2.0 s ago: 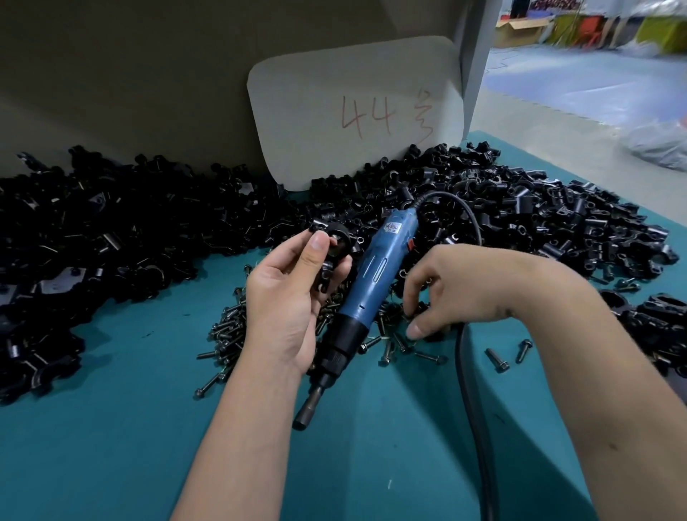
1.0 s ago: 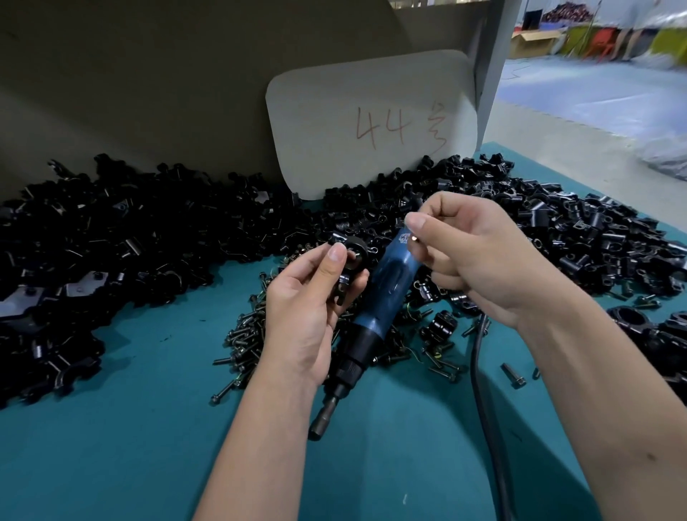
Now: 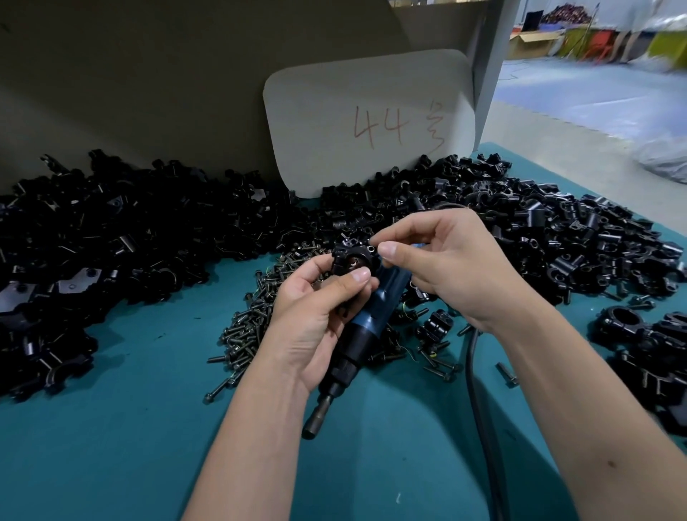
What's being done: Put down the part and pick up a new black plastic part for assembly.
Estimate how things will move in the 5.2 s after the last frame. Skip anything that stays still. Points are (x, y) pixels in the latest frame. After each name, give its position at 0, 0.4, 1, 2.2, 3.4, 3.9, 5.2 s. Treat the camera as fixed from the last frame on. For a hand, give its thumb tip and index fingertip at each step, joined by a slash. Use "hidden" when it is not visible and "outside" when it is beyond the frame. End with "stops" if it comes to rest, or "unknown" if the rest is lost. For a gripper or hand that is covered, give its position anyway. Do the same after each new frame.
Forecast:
black plastic clamp: (354, 263) (355, 264) (354, 261) (350, 263) (355, 245) (360, 244) (352, 254)
left hand: (369, 280)/(347, 256) (366, 276)/(347, 257) (370, 278)/(353, 253) (339, 240)/(365, 237) (337, 243)/(349, 226) (349, 246)/(351, 229) (342, 236)/(368, 237)
right hand: (384, 250)/(379, 247) (390, 242)/(380, 243) (373, 248)/(383, 255) (361, 221)/(363, 237) (371, 215)/(391, 239) (378, 219)/(395, 239) (381, 224)/(363, 220)

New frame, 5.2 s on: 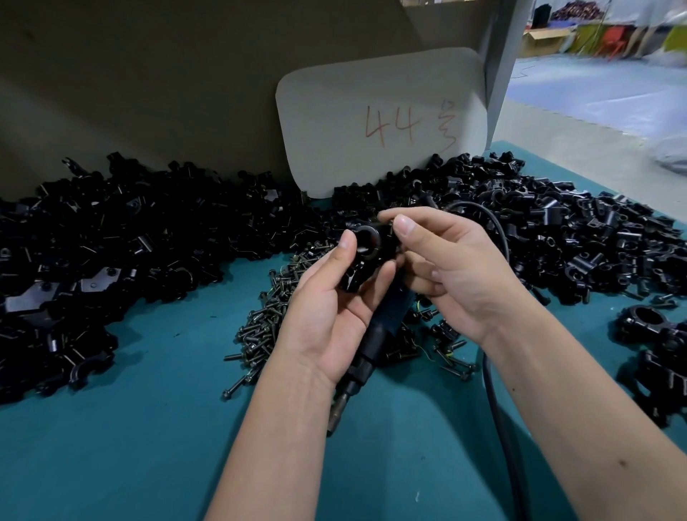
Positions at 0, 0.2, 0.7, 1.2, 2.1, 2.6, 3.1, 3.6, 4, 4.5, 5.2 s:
black plastic clamp: (368, 251) (374, 251) (374, 247) (368, 246) (377, 249) (375, 248) (376, 253) (392, 256) (395, 257) (397, 256) (384, 250)
metal screw: hidden hidden hidden hidden hidden hidden (451, 251) (415, 229) (402, 230) (387, 231) (372, 228)
left hand: (358, 234)/(384, 235) (365, 235)/(389, 235) (364, 234)/(385, 233) (357, 234)/(370, 237) (366, 238)/(379, 240) (360, 238)/(376, 243) (362, 246)/(376, 245) (386, 249)/(385, 242) (387, 249)/(388, 241) (388, 252)/(382, 242) (377, 247)/(373, 235)
right hand: (398, 222)/(380, 218) (399, 224)/(406, 230) (402, 215)/(385, 213) (408, 204)/(405, 222) (463, 200)/(460, 193) (456, 295)/(459, 286) (450, 254)/(457, 248) (413, 217)/(424, 208) (394, 227)/(407, 229) (395, 228)/(385, 220) (384, 218)/(374, 224)

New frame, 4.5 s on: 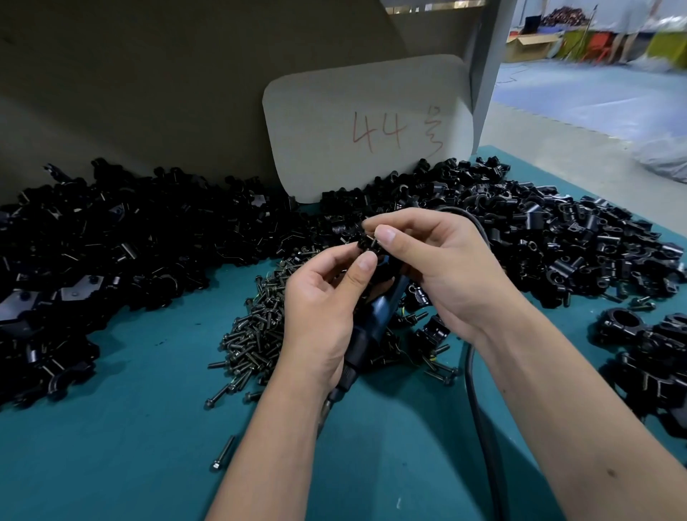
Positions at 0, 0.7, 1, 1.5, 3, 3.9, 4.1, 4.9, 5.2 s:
black plastic clamp: (379, 262) (366, 257) (367, 257) (364, 259) (367, 256) (378, 260) (376, 260) (347, 260) (346, 265)
metal screw: (368, 237) (353, 235) (355, 234) (351, 237) (361, 240) (367, 240) (362, 240) (324, 238) (325, 240)
left hand: (370, 258)/(365, 248) (359, 254)/(357, 241) (361, 250)/(363, 242) (355, 250)/(359, 240) (370, 253)/(355, 237) (373, 257)/(363, 240) (372, 257)/(363, 240) (341, 233)/(351, 243) (344, 239)/(352, 254)
right hand: (377, 235)/(366, 227) (365, 225)/(355, 231) (362, 225)/(354, 225) (357, 229)/(352, 227) (370, 229)/(373, 238) (374, 225)/(385, 246) (371, 231)/(361, 228) (362, 241)/(359, 248) (362, 244)/(350, 243)

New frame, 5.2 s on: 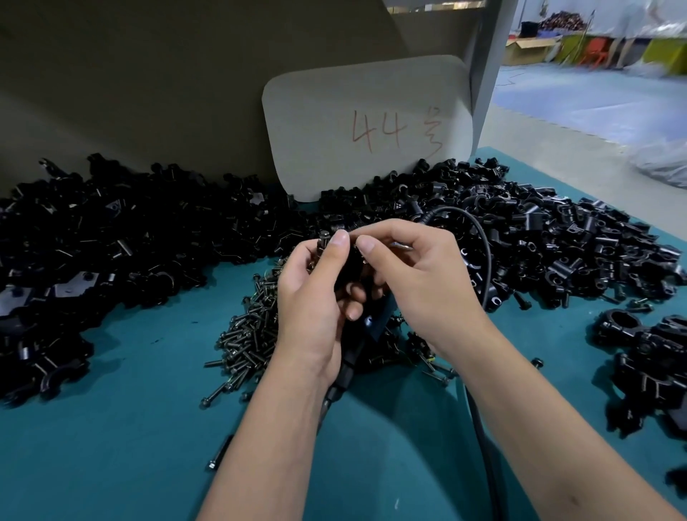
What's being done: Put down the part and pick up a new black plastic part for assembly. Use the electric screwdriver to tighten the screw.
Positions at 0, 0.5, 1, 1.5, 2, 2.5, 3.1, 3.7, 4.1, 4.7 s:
black plastic clamp: (346, 263) (316, 258) (302, 268) (310, 274) (345, 292) (358, 301) (357, 311) (352, 309) (350, 302) (363, 295)
blue electric screwdriver: (372, 317) (372, 304) (388, 263) (445, 249) (529, 234) (527, 235) (515, 242) (504, 241) (519, 225) (547, 223)
metal screw: (324, 238) (297, 243) (282, 255) (294, 257) hidden hidden hidden hidden hidden hidden
left hand: (344, 238)/(352, 252) (328, 237)/(320, 240) (312, 247)/(307, 251) (319, 260)/(319, 256) (355, 270)/(355, 278) (373, 296)/(371, 303) (371, 302)/(364, 312) (364, 300)/(357, 310) (362, 294)/(357, 306) (392, 291)/(390, 289)
right hand: (362, 243)/(350, 241) (370, 242)/(411, 265) (365, 244)/(394, 242) (472, 181)/(440, 202) (567, 158)/(556, 191) (564, 155)/(550, 193) (531, 180)/(534, 204) (520, 187)/(530, 205) (551, 132)/(541, 164) (621, 126)/(589, 172)

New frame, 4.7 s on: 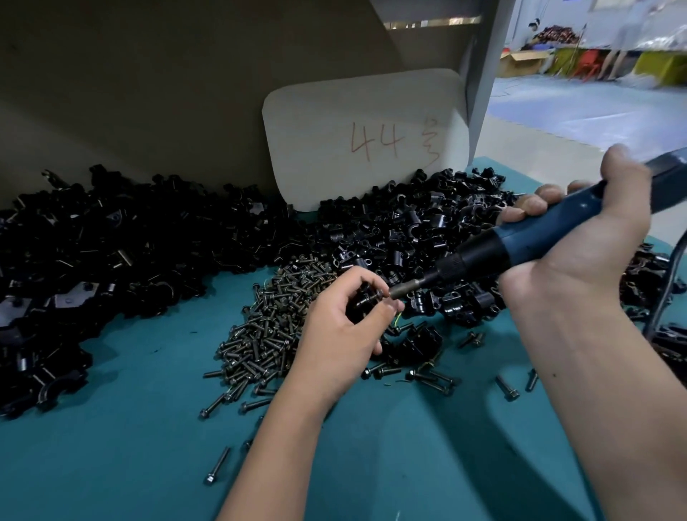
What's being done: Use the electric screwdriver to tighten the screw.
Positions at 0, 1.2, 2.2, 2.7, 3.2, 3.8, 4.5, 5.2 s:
black plastic clamp: (363, 304) (370, 313) (370, 318) (371, 320) (372, 321) (371, 321) (373, 322) (362, 318)
blue electric screwdriver: (542, 233) (531, 247) (520, 257) (517, 256) (514, 255) (512, 253) (517, 252) (526, 232)
left hand: (391, 300)/(389, 298) (400, 317)/(402, 305) (395, 325)/(394, 324) (394, 327)/(393, 327) (391, 328)/(391, 327) (391, 329)/(392, 329) (395, 327)/(394, 327) (382, 318)/(386, 317)
right hand: (612, 140)/(582, 183) (565, 184)/(553, 216) (547, 203)/(550, 229) unknown

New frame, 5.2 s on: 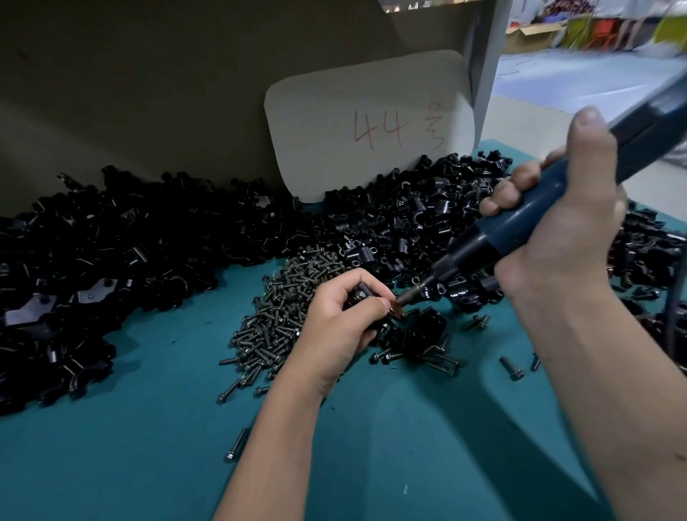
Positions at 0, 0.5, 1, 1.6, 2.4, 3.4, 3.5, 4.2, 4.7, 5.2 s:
black plastic clamp: (367, 304) (375, 310) (370, 313) (355, 313) (355, 310) (352, 310) (354, 312) (357, 311) (331, 300) (260, 278)
blue electric screwdriver: (526, 214) (519, 215) (516, 219) (503, 212) (505, 214) (504, 217) (504, 217) (496, 219) (486, 251) (406, 258)
left hand: (386, 303)/(390, 303) (380, 288)/(394, 299) (373, 294)/(375, 304) (359, 293)/(358, 301) (356, 293)/(355, 302) (357, 291)/(350, 299) (359, 292)/(354, 301) (360, 291)/(356, 308) (337, 279)/(336, 294) (271, 260)/(280, 268)
right hand: (564, 118)/(546, 156) (551, 121)/(539, 164) (534, 149)/(533, 179) (526, 143)/(522, 175) (525, 145)/(518, 188) unknown

